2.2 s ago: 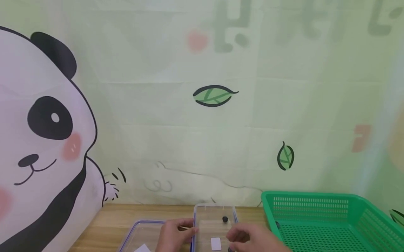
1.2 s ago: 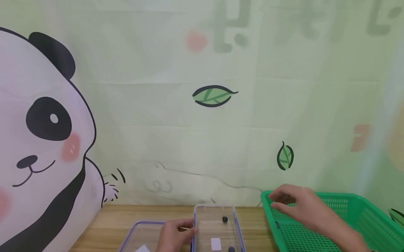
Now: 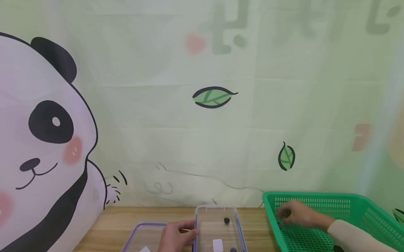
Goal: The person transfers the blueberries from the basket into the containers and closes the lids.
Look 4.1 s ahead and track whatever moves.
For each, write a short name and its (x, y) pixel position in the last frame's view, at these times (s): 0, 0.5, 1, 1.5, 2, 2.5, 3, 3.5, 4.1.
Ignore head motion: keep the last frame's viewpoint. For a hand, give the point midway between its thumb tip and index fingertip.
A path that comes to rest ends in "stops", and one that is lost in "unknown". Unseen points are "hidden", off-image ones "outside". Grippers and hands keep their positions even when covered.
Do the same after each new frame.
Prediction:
dark blueberry: (280, 225) (279, 214) (278, 203) (280, 184) (275, 193) (259, 206) (229, 237) (227, 250) hidden
right hand: (270, 213) (269, 218) (269, 198) (271, 180) (268, 187) (252, 200) (223, 229) (222, 244) (222, 243)

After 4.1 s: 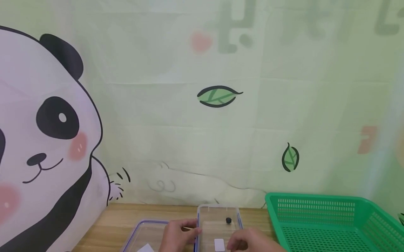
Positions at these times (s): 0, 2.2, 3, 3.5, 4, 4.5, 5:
clear lid with blue rim and diamond label: (148, 241) (148, 241) (146, 240) (157, 227) (191, 219) (217, 218) (217, 214)
left hand: (198, 218) (131, 229) (129, 230) (141, 211) (169, 200) (188, 197) (190, 196)

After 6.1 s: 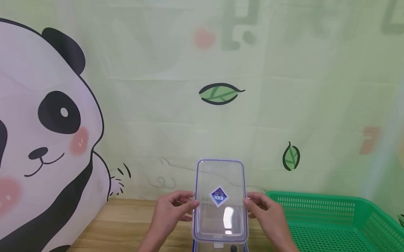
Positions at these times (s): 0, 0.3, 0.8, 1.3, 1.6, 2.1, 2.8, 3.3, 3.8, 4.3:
clear lid with blue rim and diamond label: (220, 200) (221, 210) (220, 222) (218, 228) (213, 228) (210, 228) (210, 229) (210, 229) (210, 228) hidden
clear plastic container with blue latches: (219, 234) (219, 234) (219, 234) (219, 234) (214, 235) (210, 235) (210, 234) (210, 234) (210, 235) hidden
left hand: (195, 192) (198, 199) (199, 212) (197, 218) (193, 218) (189, 218) stops
right hand: (239, 191) (239, 197) (234, 214) (233, 221) (229, 222) stops

